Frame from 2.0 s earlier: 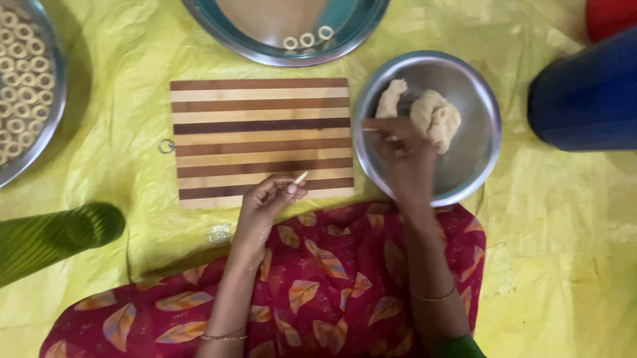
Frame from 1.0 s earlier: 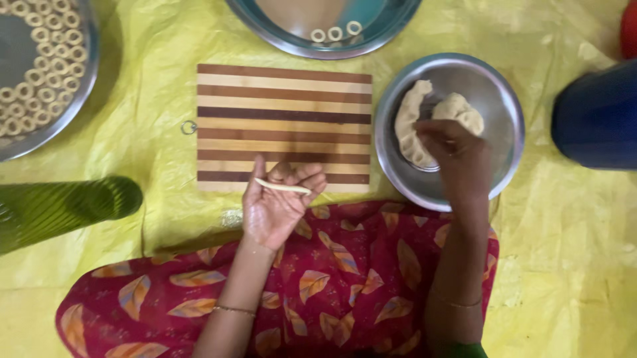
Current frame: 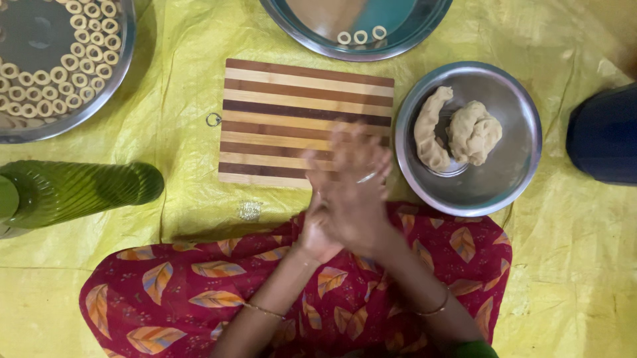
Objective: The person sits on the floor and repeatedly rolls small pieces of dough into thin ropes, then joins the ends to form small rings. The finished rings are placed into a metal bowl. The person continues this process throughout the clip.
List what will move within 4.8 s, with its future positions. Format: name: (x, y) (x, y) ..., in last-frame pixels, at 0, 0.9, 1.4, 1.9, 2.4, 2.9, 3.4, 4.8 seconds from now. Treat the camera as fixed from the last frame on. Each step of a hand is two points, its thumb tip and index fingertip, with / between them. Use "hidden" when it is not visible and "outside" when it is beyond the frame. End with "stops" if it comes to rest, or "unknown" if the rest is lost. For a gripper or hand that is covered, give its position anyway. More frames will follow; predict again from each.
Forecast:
left hand: (305, 170)/(367, 158) (296, 169)/(356, 140) (309, 176)/(379, 172) (303, 177)/(349, 147) (321, 180)/(363, 155) (316, 175)/(378, 172) (300, 176)/(354, 151) (294, 172)/(343, 142)
right hand: (311, 200)/(312, 146) (260, 257)/(247, 204) (378, 165)/(374, 102) (279, 217)/(273, 163) (306, 193)/(307, 137) (371, 148)/(375, 94) (318, 180)/(310, 136) (276, 206)/(271, 161)

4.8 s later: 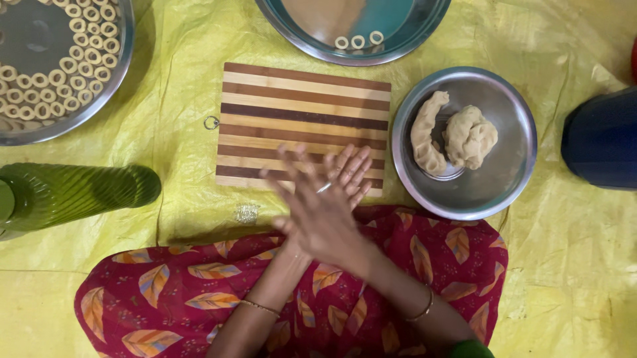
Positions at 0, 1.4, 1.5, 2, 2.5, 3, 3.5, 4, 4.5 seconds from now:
small dough rope shaped into a ring: hidden (347, 154) (350, 152) (416, 201) outside outside outside (384, 285) (346, 203)
left hand: (290, 175)/(339, 146) (317, 167)/(330, 169) (322, 172)/(329, 168) (377, 216)/(382, 208) outside outside outside (377, 307)/(393, 308) (339, 214)/(348, 213)
right hand: (273, 208)/(268, 165) (361, 160)/(362, 145) (361, 157)/(362, 142) (428, 217)/(430, 198) outside outside outside (392, 291)/(411, 267) (354, 215)/(362, 191)

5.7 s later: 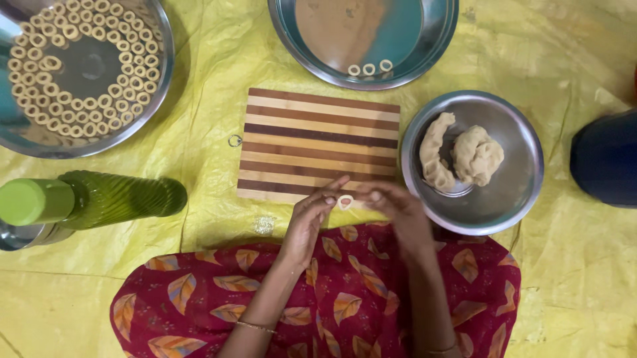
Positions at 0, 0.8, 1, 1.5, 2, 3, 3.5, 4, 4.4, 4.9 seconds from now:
left hand: (334, 199)/(340, 203) (332, 201)/(336, 195) (327, 199)/(334, 196) (324, 197)/(330, 192) (328, 201)/(330, 194) (329, 201)/(332, 196) (328, 203)/(332, 195) (326, 202)/(331, 195) (324, 201)/(328, 193) (324, 197)/(328, 190)
right hand: (373, 199)/(367, 192) (343, 208)/(345, 192) (344, 207)/(346, 192) (343, 206)/(345, 190) (343, 206)/(345, 191) (343, 207)/(342, 190) (344, 207)/(344, 189) (346, 206)/(345, 190) (347, 204)/(345, 189) (358, 198)/(357, 185)

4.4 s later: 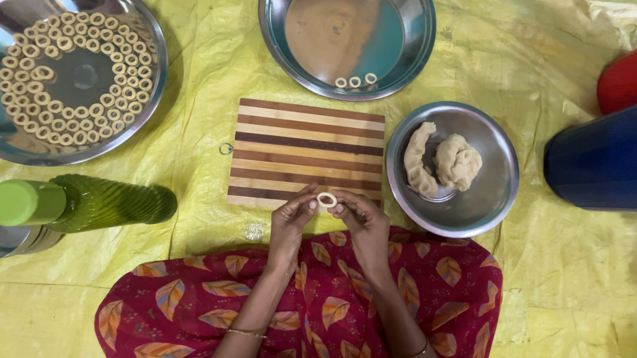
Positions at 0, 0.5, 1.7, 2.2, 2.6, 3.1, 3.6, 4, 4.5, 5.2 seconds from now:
small dough rope shaped into a ring: (326, 200) (340, 194) (386, 72) stops
left hand: (315, 206)/(318, 197) (315, 201)/(319, 194) (308, 192)/(312, 184) (308, 186)/(312, 179) (294, 189)/(300, 183) (355, 171)/(353, 155) (425, 136)/(424, 121) (424, 140)/(424, 122) (394, 146)/(408, 125) (262, 246)/(303, 194)
right hand: (338, 208)/(335, 193) (347, 201)/(347, 189) (397, 67)/(391, 57) (479, 164)/(478, 159) (431, 168)/(435, 157) (419, 132)/(431, 121) (432, 133)/(432, 122) (472, 134)/(468, 116) (392, 196)/(393, 185) (286, 219)/(278, 183)

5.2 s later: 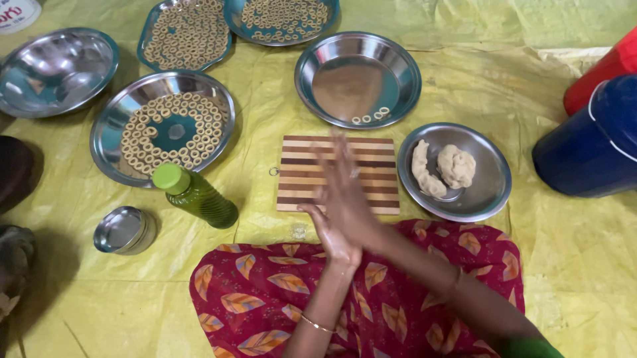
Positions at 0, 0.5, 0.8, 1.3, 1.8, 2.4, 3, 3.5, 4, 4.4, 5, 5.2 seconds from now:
thin dough rope: hidden hidden (353, 213) (347, 209) hidden hidden hidden hidden hidden (337, 215) (310, 212) (311, 211)
left hand: (303, 206)/(330, 175) (303, 197)/(336, 163) (310, 199)/(352, 176) (305, 197)/(349, 175) (302, 198)/(332, 170) (306, 195)/(329, 167) (302, 197)/(329, 168) (301, 200)/(331, 171) (306, 197)/(337, 181) (301, 191)/(335, 171) (276, 192)/(306, 167) (279, 191)/(311, 167)
right hand: (320, 183)/(316, 147) (287, 216)/(288, 176) (344, 151)/(337, 119) (318, 146)/(329, 120) (305, 192)/(314, 158) (296, 201)/(308, 170) (300, 200)/(311, 172) (302, 207)/(314, 183) (307, 167)/(323, 141) (320, 151)/(335, 133) (337, 215)/(339, 205) (333, 219)/(338, 209)

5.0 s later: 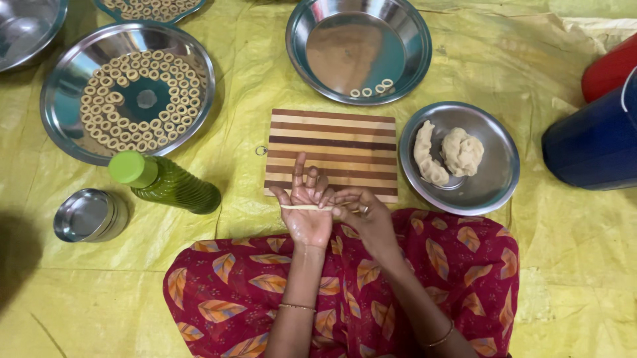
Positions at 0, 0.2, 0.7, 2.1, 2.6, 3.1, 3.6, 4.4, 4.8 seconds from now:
thin dough rope: (307, 207) (308, 206) (314, 204) hidden (363, 213) (345, 215) (324, 217) (324, 229) (331, 228)
left hand: (269, 185)/(304, 155) (272, 183)/(309, 155) (285, 175)/(317, 157) (319, 201)/(347, 170) (320, 197)/(370, 174) (308, 198)/(334, 162) (274, 202)/(312, 149) (291, 196)/(340, 153) (290, 192)/(341, 161)
right hand: (337, 210)/(339, 198) (333, 215)/(338, 204) (385, 184)/(385, 181) (318, 194)/(333, 154) (336, 168)/(344, 117) (292, 220)/(298, 179) (356, 208)/(340, 203) (334, 235)/(324, 221) (323, 205)/(324, 192)

